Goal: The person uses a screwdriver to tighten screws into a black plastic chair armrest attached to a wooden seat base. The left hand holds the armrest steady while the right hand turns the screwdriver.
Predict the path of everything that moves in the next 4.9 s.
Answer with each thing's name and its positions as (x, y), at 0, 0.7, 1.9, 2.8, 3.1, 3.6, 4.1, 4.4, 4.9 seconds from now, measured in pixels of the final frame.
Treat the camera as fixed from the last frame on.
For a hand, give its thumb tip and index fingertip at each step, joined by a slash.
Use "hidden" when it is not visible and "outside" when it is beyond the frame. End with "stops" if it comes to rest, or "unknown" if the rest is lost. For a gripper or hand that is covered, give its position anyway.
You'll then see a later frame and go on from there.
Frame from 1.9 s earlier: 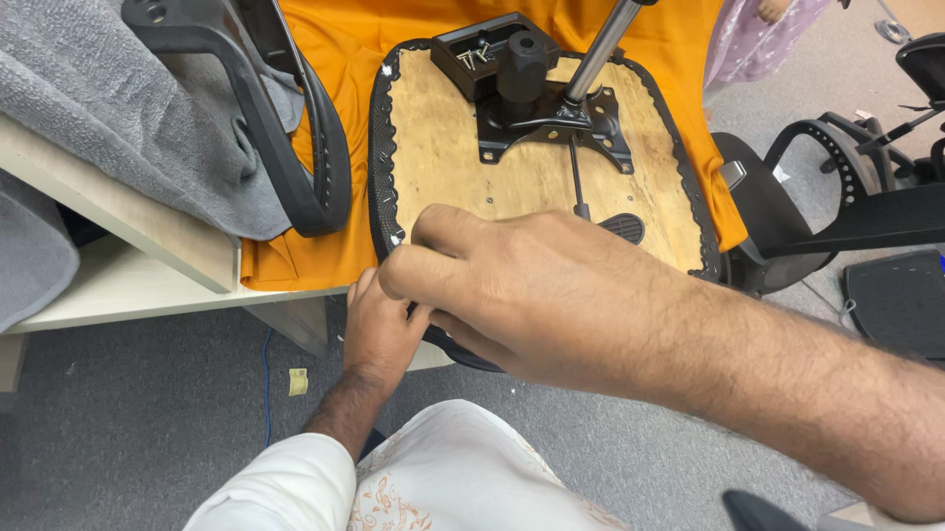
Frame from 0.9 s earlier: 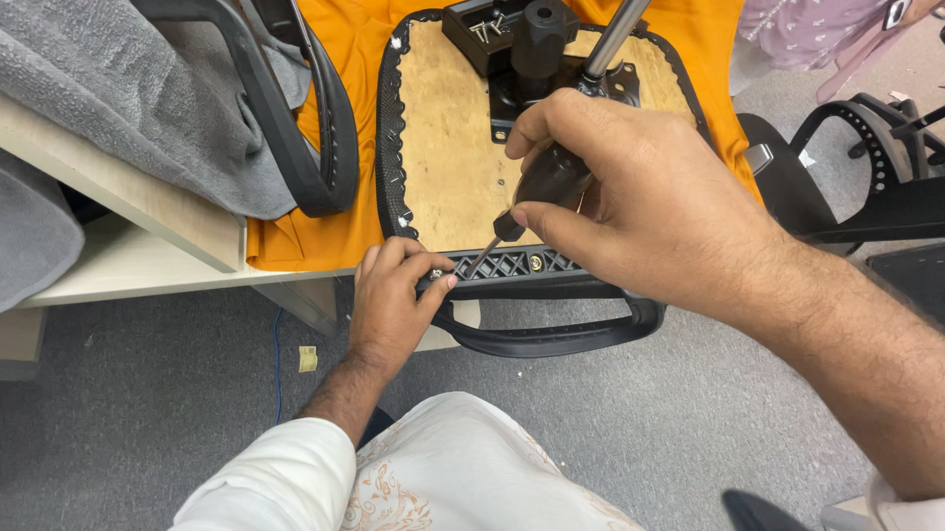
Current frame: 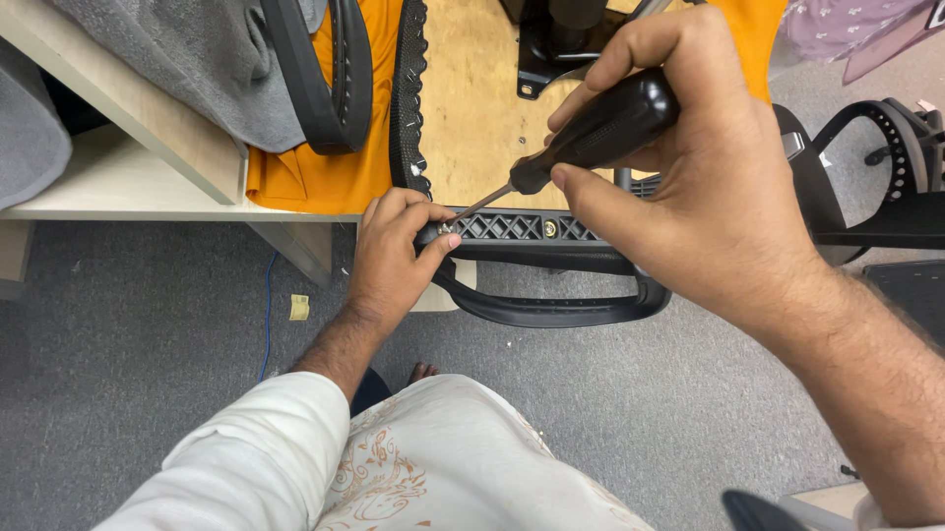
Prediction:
black-handled screwdriver: (576, 145) (529, 206) (521, 215) (499, 217) (501, 202) (505, 197) (500, 198) (509, 195) (502, 188)
right hand: (572, 163)/(614, 82) (520, 238)/(503, 179) (515, 272)/(485, 181) (482, 252)/(490, 203) (488, 246)/(455, 157) (494, 232)/(462, 144) (497, 240)/(447, 151) (491, 241)/(524, 183) (489, 231)/(456, 142)

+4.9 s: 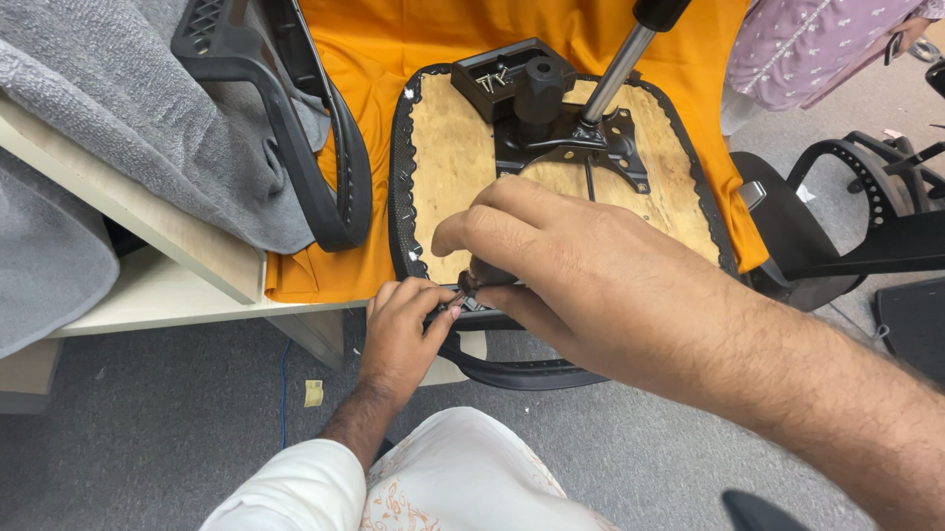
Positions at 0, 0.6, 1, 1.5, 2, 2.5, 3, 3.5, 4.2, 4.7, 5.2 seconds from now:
right hand: (479, 309)/(445, 243) (475, 312)/(451, 243) (482, 303)/(470, 222) (472, 309)/(468, 213) (469, 307)/(435, 225) (477, 303)/(434, 242) (472, 296)/(440, 235) (472, 296)/(445, 245) (473, 301)/(438, 242) stops

